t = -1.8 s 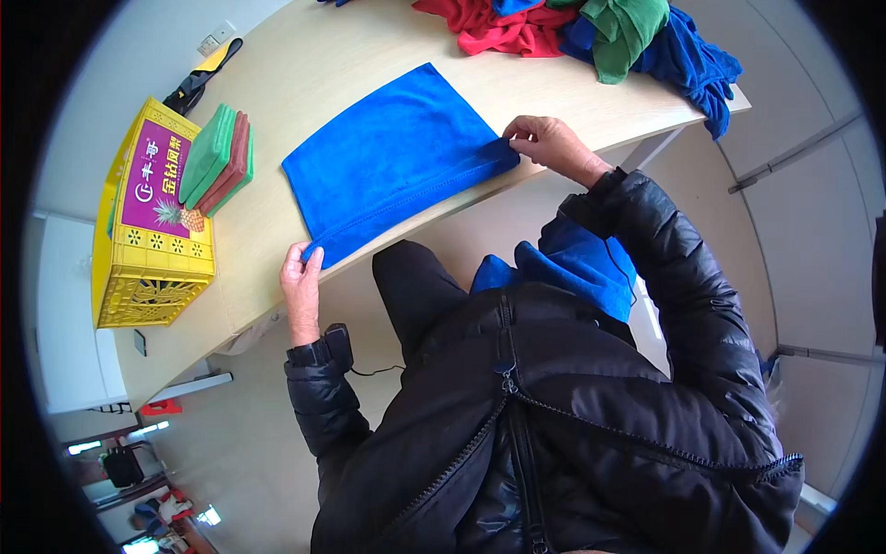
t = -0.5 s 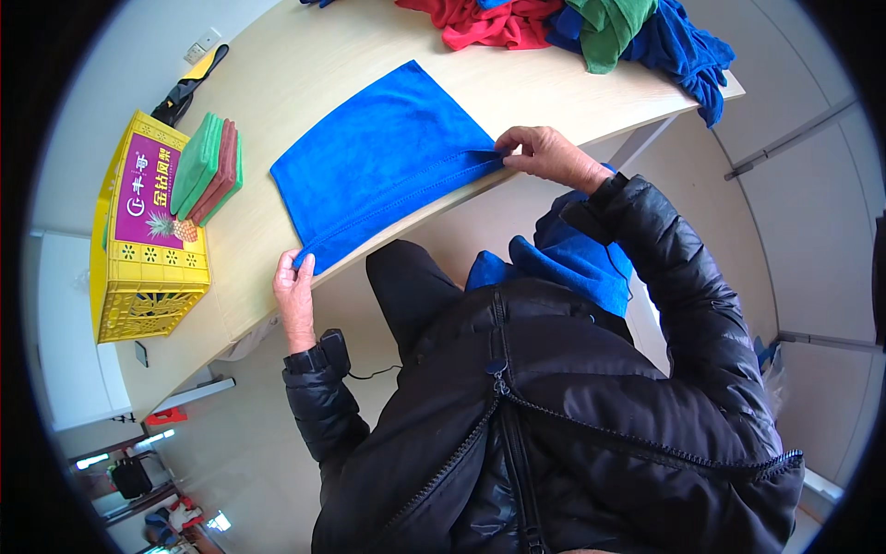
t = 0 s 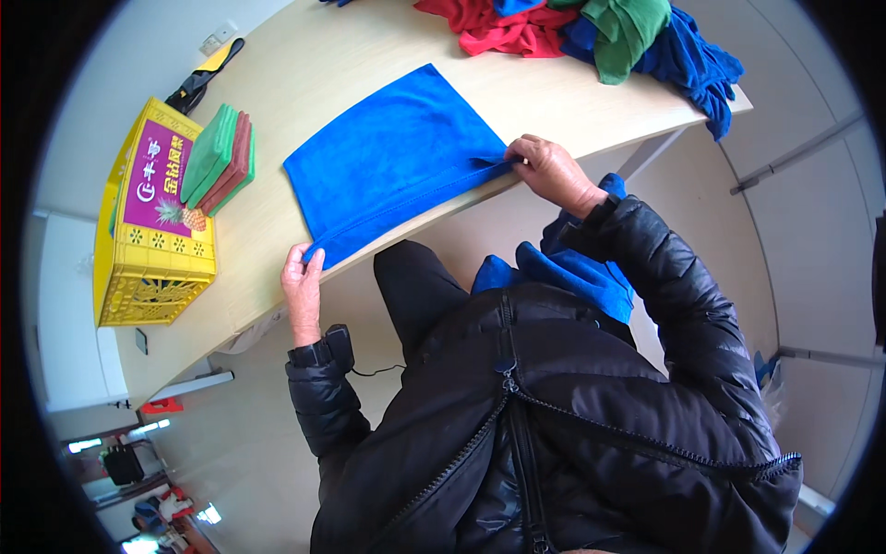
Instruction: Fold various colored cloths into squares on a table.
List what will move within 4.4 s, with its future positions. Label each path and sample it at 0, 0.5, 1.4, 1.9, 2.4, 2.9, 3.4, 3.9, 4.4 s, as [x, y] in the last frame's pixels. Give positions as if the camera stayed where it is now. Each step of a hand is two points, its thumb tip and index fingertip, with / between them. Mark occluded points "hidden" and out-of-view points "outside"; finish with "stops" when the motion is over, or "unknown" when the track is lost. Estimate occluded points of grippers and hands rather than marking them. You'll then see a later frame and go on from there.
blue cloth: [393, 163] [348, 101] [358, 125] [341, 37] [394, 139] [401, 156] [406, 152] [403, 154] [413, 158]
left hand: [319, 250]/[317, 250] [175, 184]/[172, 175] [161, 190]/[162, 181] [188, 71]/[191, 69] [311, 240]/[313, 231] [325, 263]/[324, 258] [342, 225]/[337, 219] [345, 237]/[338, 234] [303, 139]/[302, 139]
right hand: [518, 165]/[509, 154] outside outside outside [513, 151]/[503, 148] [522, 166]/[519, 162] [390, 237]/[366, 211] [391, 238]/[392, 230] [391, 251]/[369, 217]

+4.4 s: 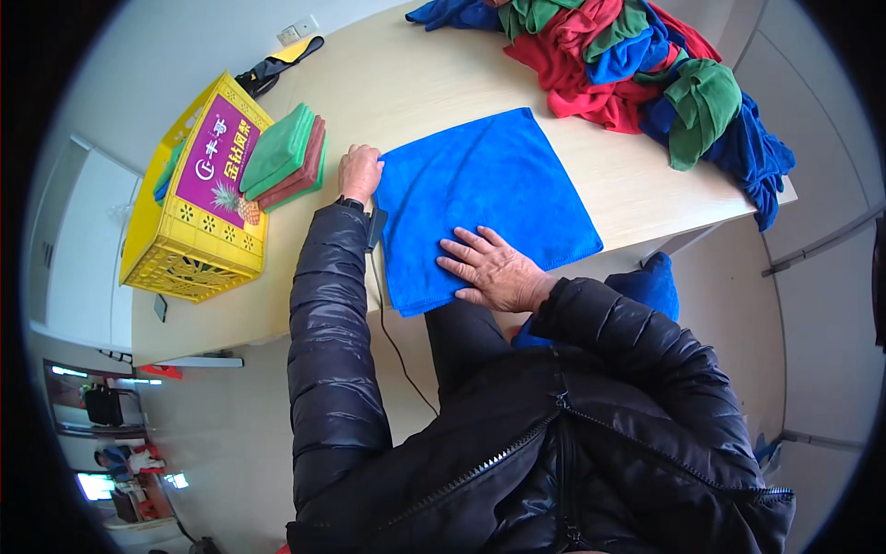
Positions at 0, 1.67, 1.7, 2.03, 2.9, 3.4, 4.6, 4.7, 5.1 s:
blue cloth: [482, 202] [476, 206] [476, 206] [476, 206] [476, 206] [472, 206] [468, 219] [470, 217] [468, 204]
left hand: [378, 159]/[378, 158] [521, 148]/[516, 122] [521, 143]/[515, 118] unknown

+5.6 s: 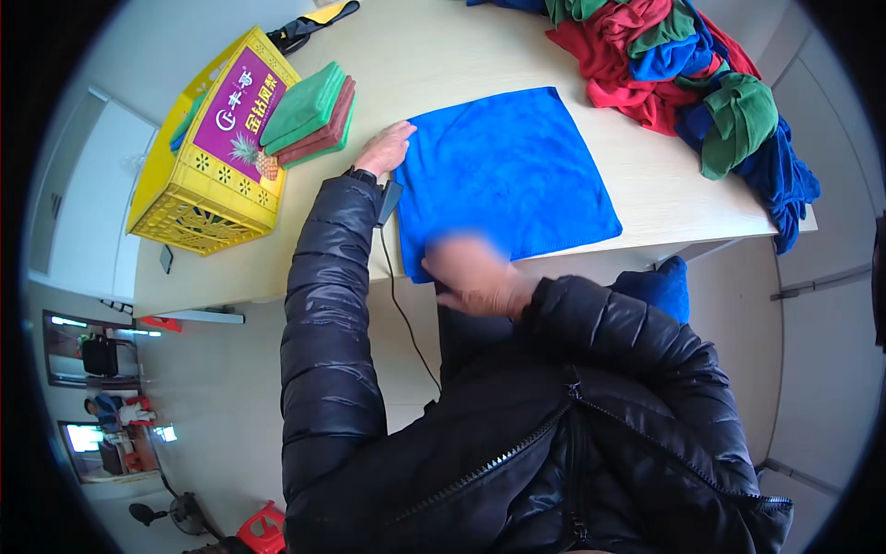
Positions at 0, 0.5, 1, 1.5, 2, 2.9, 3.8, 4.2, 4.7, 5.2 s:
blue cloth: [501, 180] [504, 175] [504, 175] [504, 175] [504, 175] [504, 175] [504, 175] [504, 175] [500, 203] [497, 163]
left hand: [407, 137]/[415, 124] [444, 166]/[433, 135] [448, 149]/[434, 125] [450, 136]/[438, 111] [451, 153]/[444, 125] [437, 218]/[422, 189] [425, 209]/[407, 184] [467, 261]/[448, 220] [423, 285]/[424, 271] [400, 159]/[397, 156]
right hand: [444, 288]/[431, 261] [513, 218]/[515, 175] [459, 157]/[460, 126] [546, 116]/[558, 90] [522, 136]/[529, 107] [585, 181]/[595, 152] [596, 178]/[610, 150] [535, 226]/[541, 183] [594, 256]/[584, 225] [579, 138]/[580, 137]

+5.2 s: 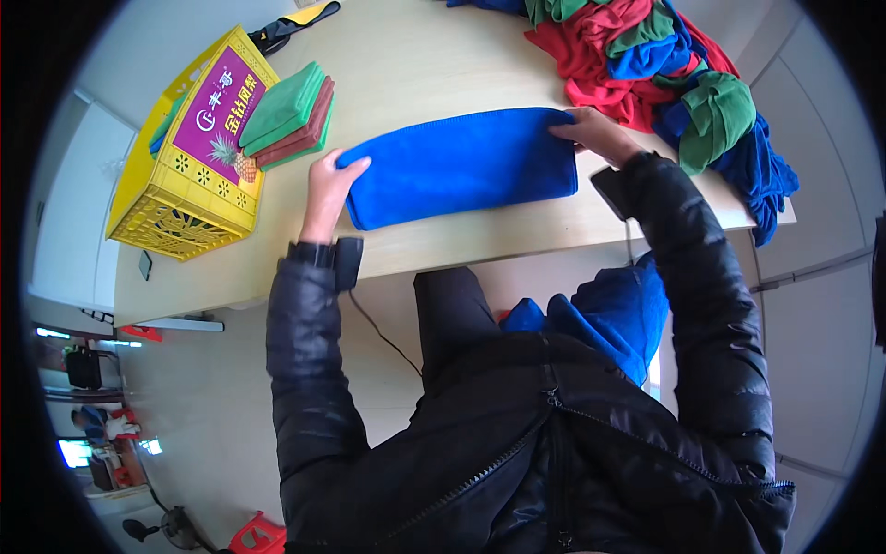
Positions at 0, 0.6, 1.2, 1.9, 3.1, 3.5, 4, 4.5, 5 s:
blue cloth: [464, 163] [464, 173] [468, 183] [469, 190] [469, 196] [469, 200] [472, 208] stops
left hand: [367, 164]/[363, 161] [374, 184]/[365, 196] [372, 192]/[361, 202] [375, 192]/[362, 194] [370, 206]/[357, 210] [364, 214]/[354, 215] [429, 234]/[426, 219] [423, 263]/[421, 241] [444, 255]/[447, 240]
right hand: [546, 135]/[546, 134] [543, 151]/[551, 151] [561, 170]/[569, 171] [568, 196]/[578, 184] [572, 208]/[575, 187] [574, 209]/[576, 191] [512, 236]/[505, 205] [507, 265]/[497, 230] [517, 244]/[505, 230]

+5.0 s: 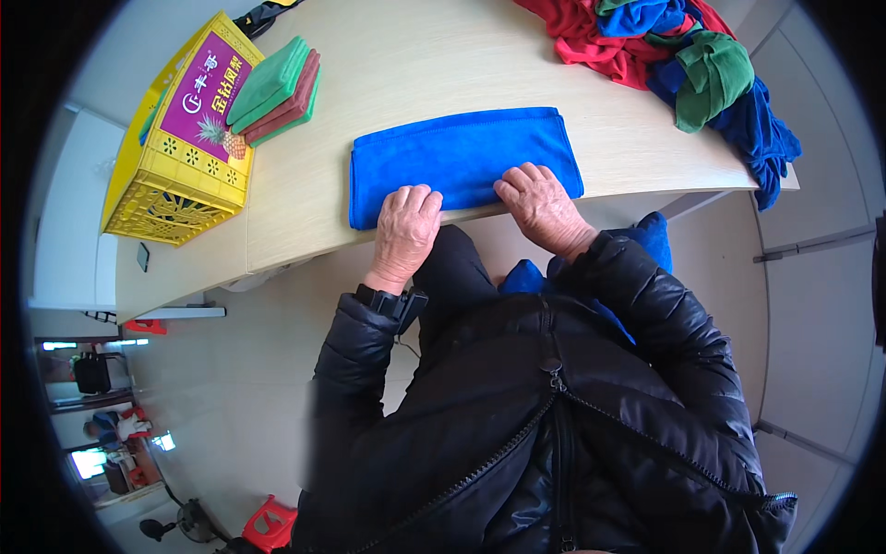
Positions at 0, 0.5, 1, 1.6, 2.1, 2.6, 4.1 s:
left hand: [437, 214]/[440, 197] [438, 214]/[438, 195] [461, 200]/[454, 172] [366, 209]/[352, 189] [461, 188]/[454, 160] [460, 191]/[452, 160] [492, 215]/[498, 180]
right hand: [511, 199]/[498, 185] [505, 203]/[504, 193] [472, 190]/[473, 157] [560, 176]/[558, 146] [470, 195]/[469, 160] [471, 191]/[469, 158] [506, 171]/[507, 140]

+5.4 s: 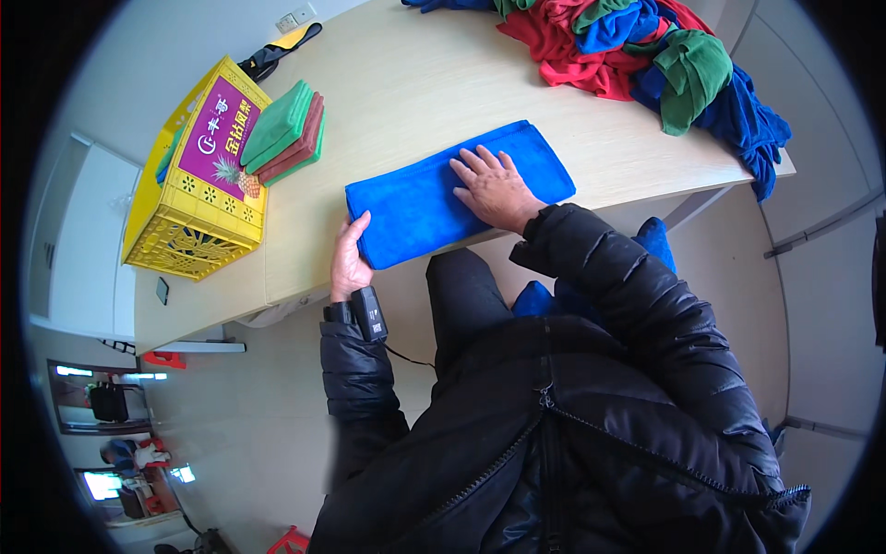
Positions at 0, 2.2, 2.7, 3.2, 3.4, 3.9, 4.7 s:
blue cloth: [457, 193] [506, 168] stops
left hand: [365, 213]/[370, 200] [503, 187]/[489, 148] [496, 233]/[484, 180] [491, 220]/[478, 189] [490, 218]/[476, 189] [476, 211]/[475, 181] [453, 228]/[462, 188]
right hand: [458, 193]/[455, 162] [509, 261]/[491, 237] [501, 171]/[502, 142] [513, 212]/[507, 165] [520, 204]/[508, 164] [527, 192]/[512, 167] unknown

